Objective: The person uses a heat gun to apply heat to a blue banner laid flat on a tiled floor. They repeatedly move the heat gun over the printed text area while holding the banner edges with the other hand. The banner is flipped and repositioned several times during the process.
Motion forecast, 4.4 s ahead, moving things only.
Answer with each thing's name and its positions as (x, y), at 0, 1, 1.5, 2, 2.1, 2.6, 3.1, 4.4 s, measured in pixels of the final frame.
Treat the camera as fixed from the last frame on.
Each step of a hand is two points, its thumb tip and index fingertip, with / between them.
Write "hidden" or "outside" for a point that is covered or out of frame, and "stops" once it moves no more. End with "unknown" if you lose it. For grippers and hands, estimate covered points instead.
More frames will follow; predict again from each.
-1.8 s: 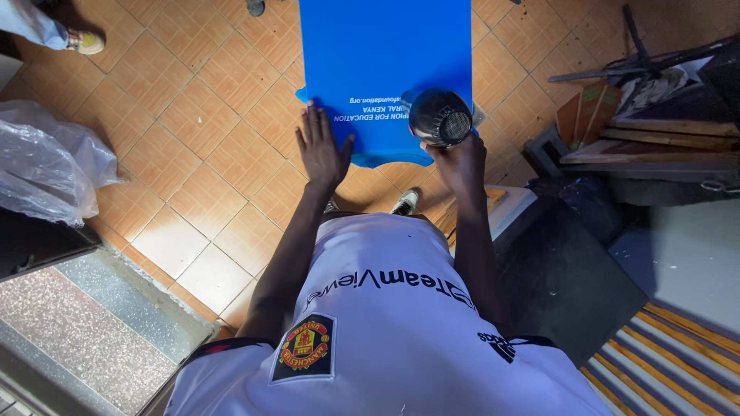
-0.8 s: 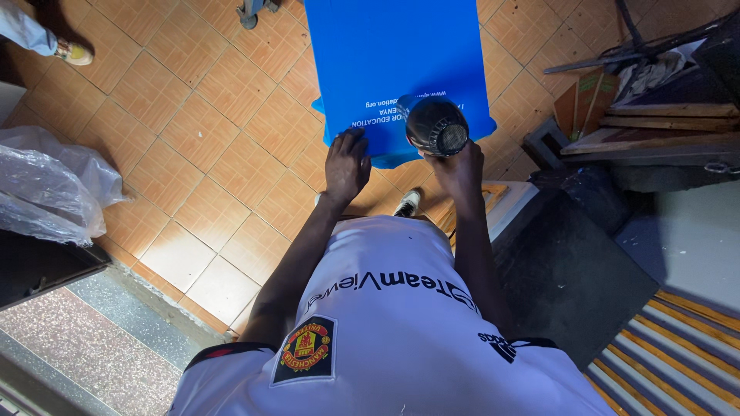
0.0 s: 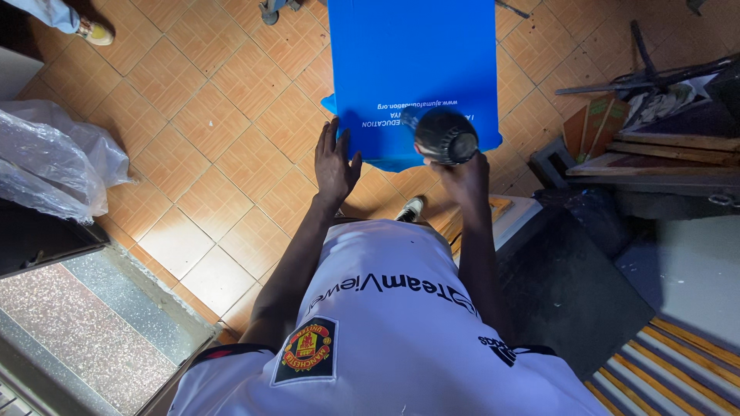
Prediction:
black heat gun: (443, 136) (461, 128) (429, 143) (472, 138) (464, 135) (447, 128) (465, 129) (478, 125)
blue printed fabric on a board: (414, 73) (408, 55) (410, 50) (414, 48) (415, 48) (416, 48) (420, 52) (428, 52)
left hand: (359, 154)/(349, 131) (361, 157)/(356, 139) (387, 137)/(364, 105) (368, 151)/(356, 130) (369, 146)/(351, 124) (366, 138)/(343, 123) (387, 136)/(367, 114) (372, 118)/(351, 100)
right hand: (430, 164)/(443, 155) (446, 153)/(460, 149) (424, 168)/(430, 167) (455, 162)/(471, 163) (450, 160)/(464, 158) (444, 155)/(450, 143) (456, 153)/(465, 147) (471, 148)/(482, 148)

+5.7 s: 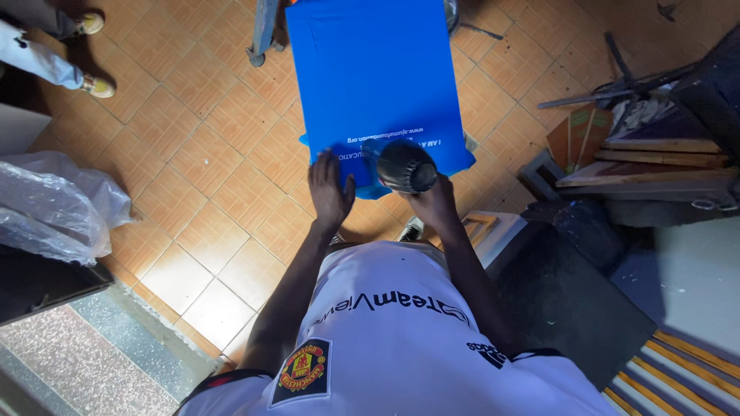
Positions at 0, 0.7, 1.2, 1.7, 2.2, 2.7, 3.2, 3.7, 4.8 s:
black heat gun: (404, 166) (428, 164) (411, 167) (394, 176) (411, 179) (483, 144) (424, 141) (368, 137) (412, 144)
blue printed fabric on a board: (376, 87) (372, 90) (277, 91) (136, 50) (77, 9) hidden hidden hidden hidden
blue printed fabric on a board: hidden hidden hidden (605, 2) (527, 54) (408, 93) (356, 106) (350, 108) (350, 109)
left hand: (354, 176)/(338, 157) (386, 178)/(384, 167) (373, 167)/(382, 172) (339, 161)/(356, 158) (360, 158)/(375, 157) (369, 179)/(356, 164) (298, 184)/(287, 166) (293, 182)/(284, 164) (293, 178)/(285, 166)
right hand: (400, 187)/(405, 183) (418, 188)/(428, 184) (398, 194)/(402, 180) (378, 204)/(388, 187) (401, 205)/(409, 193) (457, 172)/(466, 171) (413, 169)/(417, 175) (366, 166)/(372, 172) (411, 168)/(425, 172)

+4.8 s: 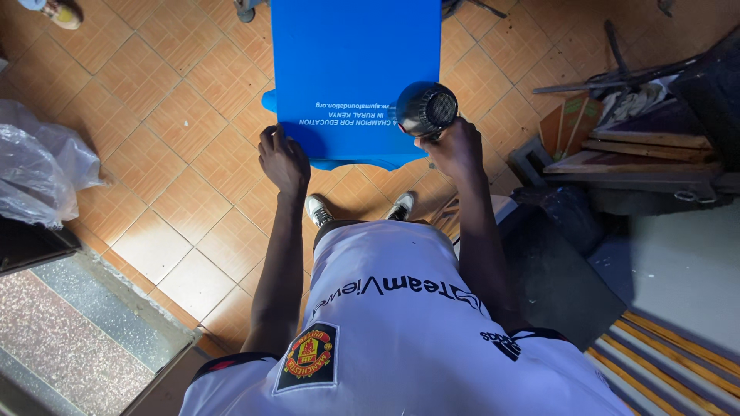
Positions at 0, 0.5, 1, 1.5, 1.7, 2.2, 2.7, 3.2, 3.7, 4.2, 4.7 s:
black heat gun: (424, 111) (434, 124) (374, 122) (335, 120) (368, 111) (435, 104) (388, 100) (346, 124) (456, 129) (422, 130) (352, 132)
blue printed fabric on a board: (356, 69) (359, 78) (358, 78) (365, 75) (362, 73) (364, 73) (362, 71) (368, 67) (368, 58) (372, 67) (369, 69)
left hand: (291, 141)/(283, 127) (289, 145)/(287, 129) (284, 141)/(283, 128) (292, 140)/(289, 133) (287, 141)/(286, 133) (285, 140)/(287, 131) (290, 147)/(288, 132) (290, 140)/(284, 123) (350, 121)/(321, 93) (360, 159)/(363, 152) (335, 156)/(336, 158)
right hand: (421, 136)/(435, 141) (424, 151)/(441, 153) (372, 151)/(386, 148) (344, 146)/(353, 145) (372, 139)/(376, 141) (427, 135)/(434, 141) (388, 131)/(391, 132) (352, 152)/(365, 149) (442, 156)/(464, 159) (419, 157)/(427, 158) (359, 155)/(371, 151)

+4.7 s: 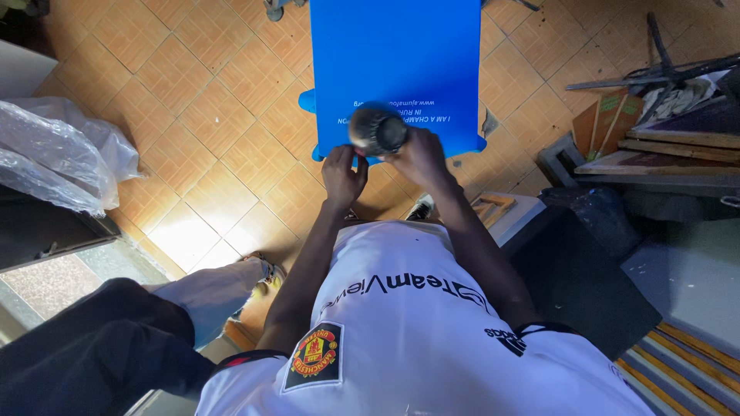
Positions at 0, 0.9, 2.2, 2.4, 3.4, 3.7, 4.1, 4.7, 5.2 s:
black heat gun: (377, 131) (484, 120) (479, 130) (443, 138) (453, 139) (493, 130) (458, 134) (474, 125) (438, 134)
blue printed fabric on a board: (395, 67) (401, 67) (406, 63) (407, 65) (403, 67) (400, 66) (405, 70) (410, 66) (359, 62)
left hand: (359, 154)/(360, 156) (387, 138)/(383, 118) (357, 157)/(360, 151) (360, 160)/(361, 154) (363, 151)/(355, 130) (360, 152)/(351, 132) (392, 159)/(394, 148) (373, 156)/(374, 151) (386, 149)/(386, 149)
right hand: (383, 153)/(395, 150) (470, 147)/(485, 151) (459, 158)/(476, 152) (428, 168)/(440, 158) (441, 167)/(455, 158) (474, 154)/(494, 152) (447, 158)/(458, 153) (453, 153)/(470, 144) (423, 161)/(432, 156)

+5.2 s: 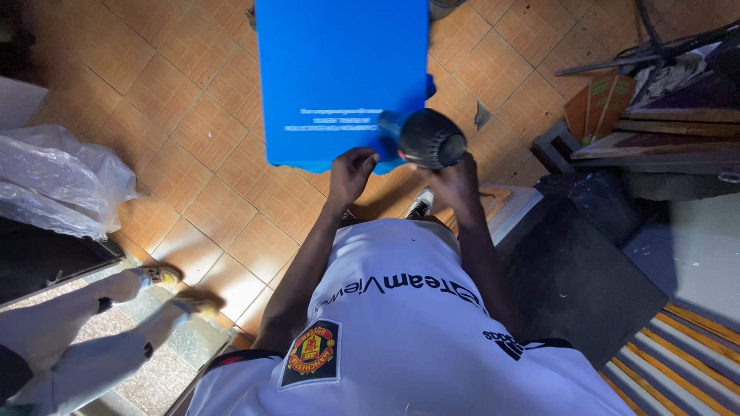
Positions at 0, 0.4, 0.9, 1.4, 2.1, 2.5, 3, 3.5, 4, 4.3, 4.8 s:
black heat gun: (428, 138) (394, 149) (404, 148) (420, 149) (485, 111) (441, 121) (440, 120) (443, 116) (379, 127) (444, 110) (417, 126)
blue printed fabric on a board: (343, 72) (226, 50) outside outside hidden hidden hidden hidden hidden hidden hidden
blue printed fabric on a board: hidden hidden outside (525, 21) (395, 57) (384, 63) (375, 63) stops
left hand: (378, 156)/(378, 155) (345, 138)/(362, 141) (350, 135)/(367, 130) (369, 131)/(386, 132) (356, 154)/(340, 137) (335, 155)/(326, 143) (326, 155)/(304, 133) stops
right hand: (415, 165)/(424, 159) (390, 176)/(396, 159) (398, 180)/(391, 159) (409, 169)/(414, 156) (461, 140)/(472, 136) (431, 148)/(443, 140) (432, 148)/(440, 142) (440, 142)/(450, 144) (383, 152)/(395, 152) (435, 139)/(456, 138) (417, 153)/(428, 151)

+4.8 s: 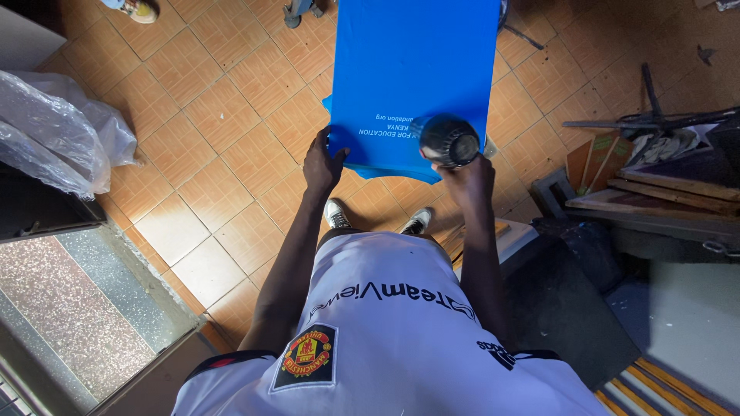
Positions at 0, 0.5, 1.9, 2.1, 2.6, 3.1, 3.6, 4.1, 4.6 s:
black heat gun: (446, 141) (477, 139) (486, 158) (446, 158) (469, 144) (385, 152) (480, 153) (421, 139) (457, 127)
left hand: (348, 150)/(329, 127) (343, 146)/(328, 128) (351, 157)/(336, 137) (351, 158)/(337, 137) (350, 154)/(336, 135) (336, 152)/(336, 137) (356, 162)/(350, 141) (353, 161)/(342, 139) (347, 158)/(327, 138)
right hand: (442, 166)/(453, 167) (466, 164)/(481, 167) (473, 185)/(488, 189) (443, 183)/(450, 182) (463, 164)/(472, 174) (397, 175)/(399, 171) (476, 179)/(482, 178) (418, 165)/(425, 163) (443, 154)/(453, 150)

